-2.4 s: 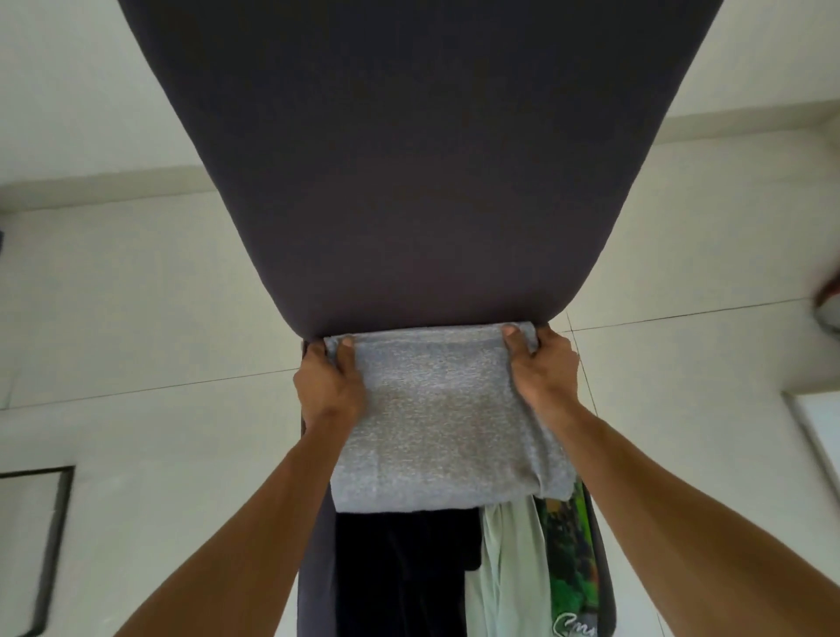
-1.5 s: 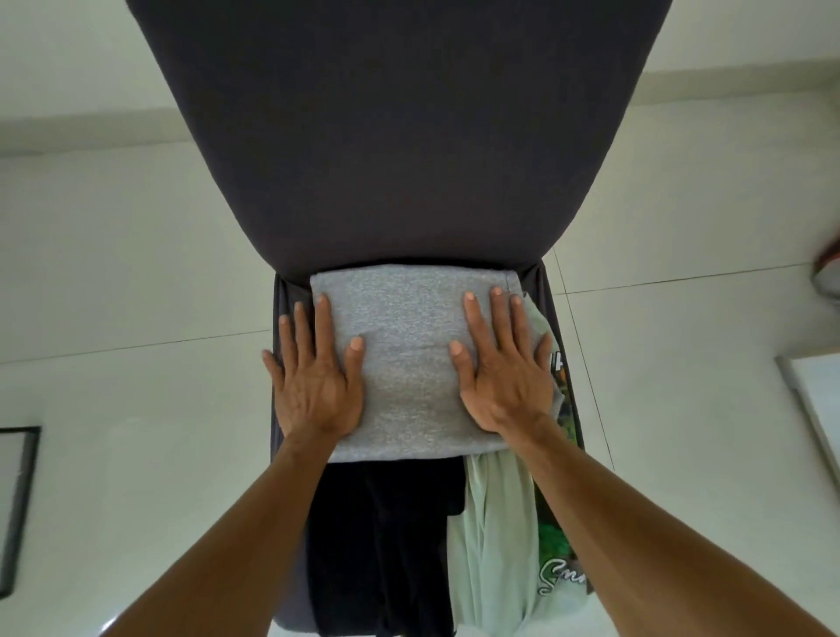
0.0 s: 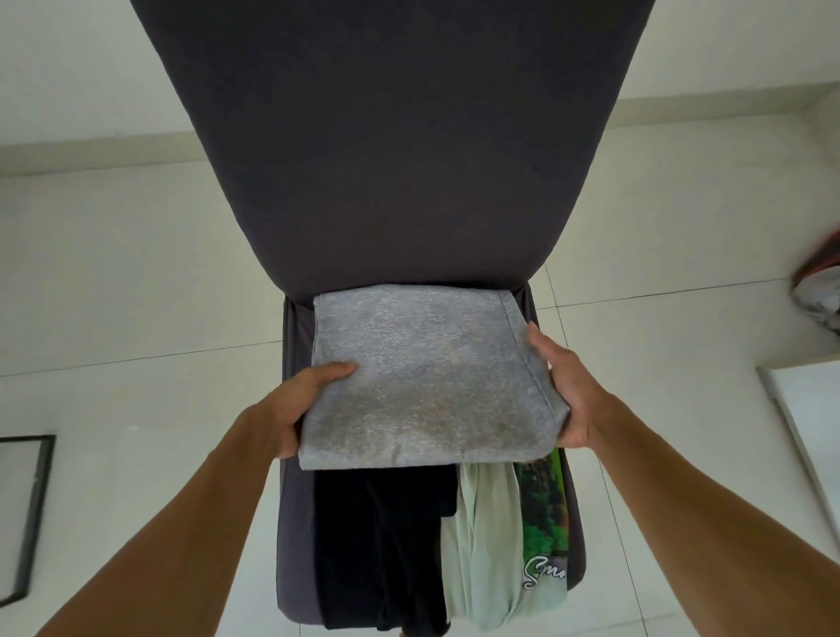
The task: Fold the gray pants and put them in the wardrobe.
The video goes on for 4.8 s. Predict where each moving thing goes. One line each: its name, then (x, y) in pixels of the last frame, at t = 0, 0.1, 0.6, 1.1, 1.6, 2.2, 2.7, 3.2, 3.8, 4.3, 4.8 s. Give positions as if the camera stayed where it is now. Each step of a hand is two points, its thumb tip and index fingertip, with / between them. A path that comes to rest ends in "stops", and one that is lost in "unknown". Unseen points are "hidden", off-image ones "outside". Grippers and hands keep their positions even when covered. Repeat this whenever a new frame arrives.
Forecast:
gray pants: (427, 378) (423, 379) (438, 398) hidden hidden hidden hidden outside outside outside outside
left hand: (359, 364)/(364, 384) (358, 346)/(368, 375) (365, 340)/(358, 375) unknown
right hand: (527, 327)/(487, 369) (488, 337)/(477, 369) (517, 376)/(519, 390) unknown

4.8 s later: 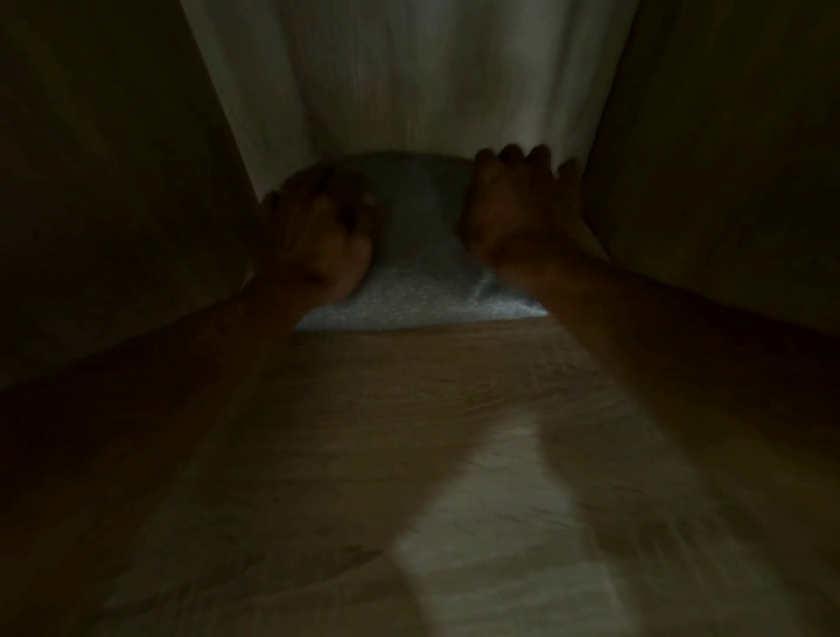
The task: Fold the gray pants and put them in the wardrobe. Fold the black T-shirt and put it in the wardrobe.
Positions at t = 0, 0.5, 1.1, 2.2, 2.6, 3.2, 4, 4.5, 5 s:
left hand: (370, 188)/(355, 178) (387, 230)/(357, 200) (323, 246)/(276, 203) unknown
right hand: (470, 204)/(483, 167) (444, 222)/(470, 194) (506, 255)/(541, 210) unknown

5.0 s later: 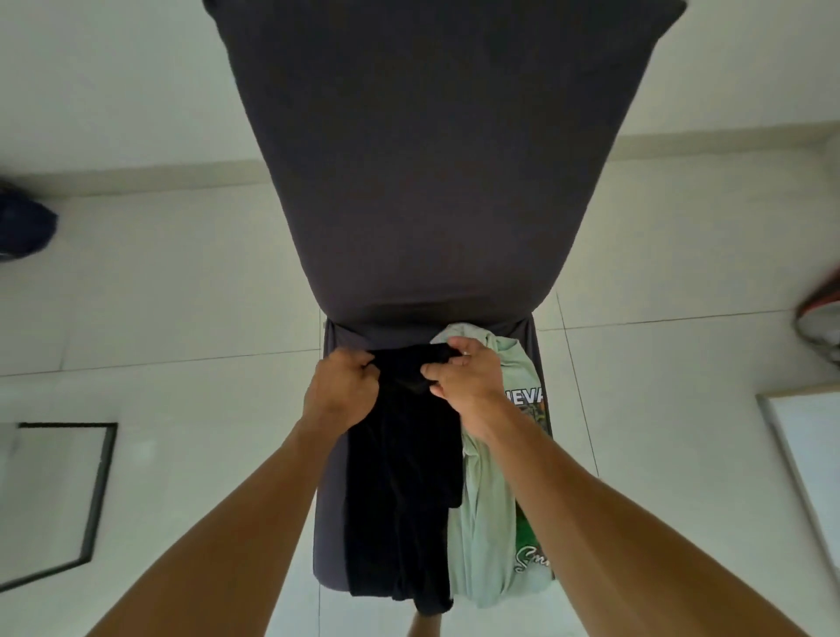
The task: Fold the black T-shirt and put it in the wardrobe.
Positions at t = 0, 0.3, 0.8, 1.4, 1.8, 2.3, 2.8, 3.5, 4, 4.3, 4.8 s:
black T-shirt with cat print: (404, 466) (405, 541) outside hidden hidden hidden hidden hidden hidden hidden outside
left hand: (365, 370)/(376, 382) (356, 484)/(357, 521) unknown
right hand: (423, 374)/(441, 346) (468, 460)/(478, 485) unknown

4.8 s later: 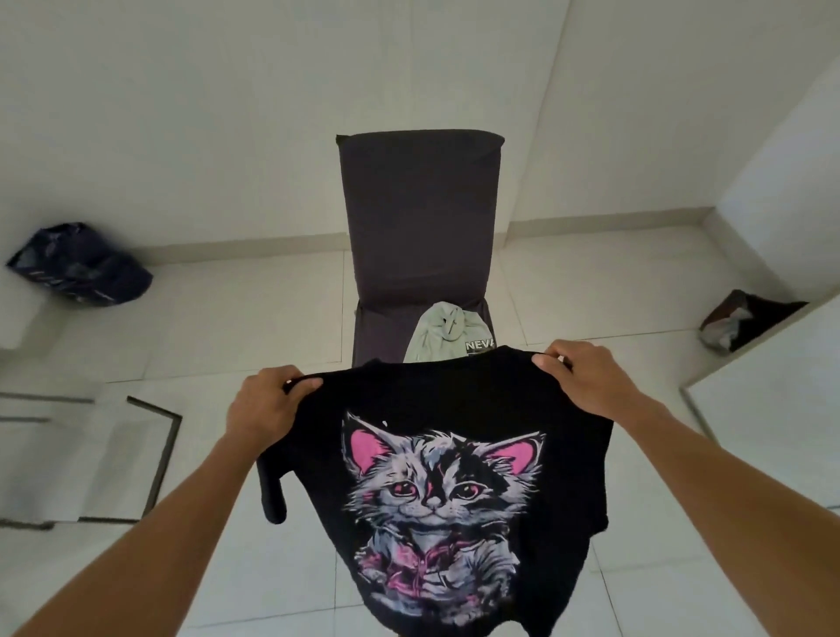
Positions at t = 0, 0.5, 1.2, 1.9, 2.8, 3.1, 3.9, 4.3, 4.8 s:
black T-shirt with cat print: (436, 493) (428, 403) (430, 418) (427, 401) (427, 401) (428, 395) (434, 396) stops
left hand: (321, 376)/(311, 391) (368, 302)/(359, 310) (368, 323)/(358, 322) (418, 368)/(418, 353) (334, 403)/(345, 394) (337, 397)/(346, 387) (344, 395)/(337, 395) (347, 416)/(355, 392) (341, 366)/(353, 358)
right hand: (535, 354)/(545, 368) (483, 296)/(491, 305) (471, 306)/(478, 306) (474, 370)/(484, 361) (353, 459)/(370, 454) (327, 437)/(341, 438) (341, 409)/(355, 414) (355, 416)/(354, 415) (352, 440)/(368, 439)

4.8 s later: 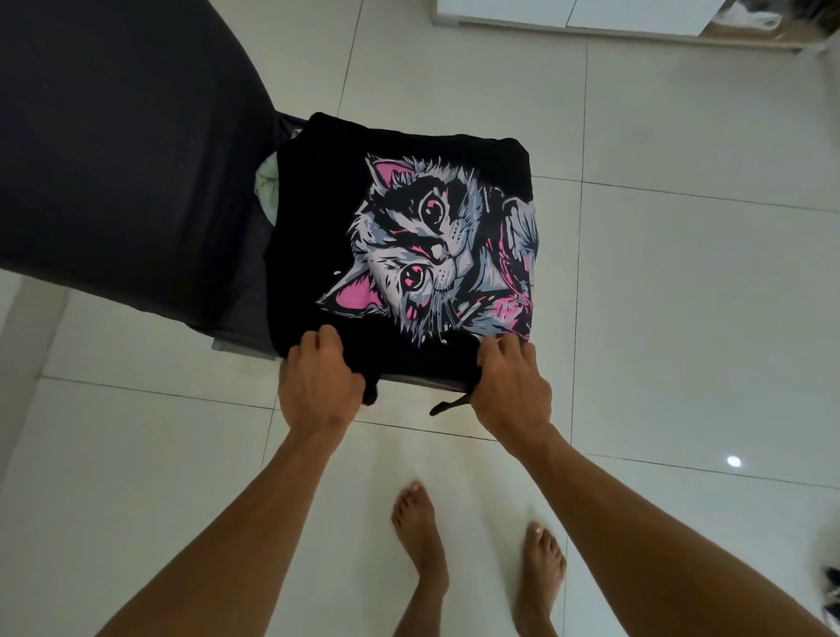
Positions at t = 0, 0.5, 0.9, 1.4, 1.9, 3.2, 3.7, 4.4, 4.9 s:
left hand: (345, 378)/(337, 352) (292, 352)/(288, 333) (301, 293)/(304, 270) (300, 266)/(306, 249) (294, 227)/(309, 212) (285, 289)/(271, 288) (260, 281)/(255, 286) (257, 284)/(237, 284) (268, 282)/(239, 281)
right hand: (478, 380)/(484, 353) (537, 352)/(545, 338) (563, 315)/(558, 302) (529, 235)/(533, 220) (356, 250)/(351, 192) (310, 200)/(322, 193) (341, 168)/(341, 148) (348, 164)/(351, 142) (368, 169)/(357, 139)

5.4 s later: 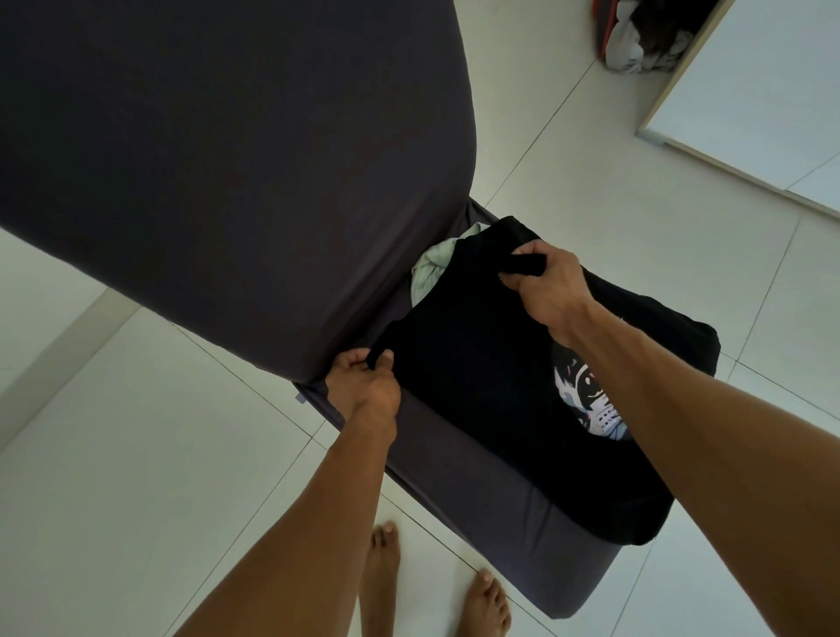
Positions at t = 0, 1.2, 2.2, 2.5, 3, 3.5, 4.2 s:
black T-shirt with cat print: (538, 374) (548, 373) (555, 377) (556, 372) (544, 365) (554, 363) (552, 359)
left hand: (387, 353)/(371, 350) (458, 362)/(434, 336) (497, 374)/(458, 339) (496, 375)/(459, 340) (502, 324)/(487, 293) (532, 285)/(571, 274) (433, 328)/(441, 305)
right hand: (501, 278)/(505, 260) (588, 338)/(593, 333) (707, 463)/(705, 426) (611, 437)/(601, 409) (563, 305)/(598, 303) (569, 295)/(578, 281) (552, 369)/(544, 340)

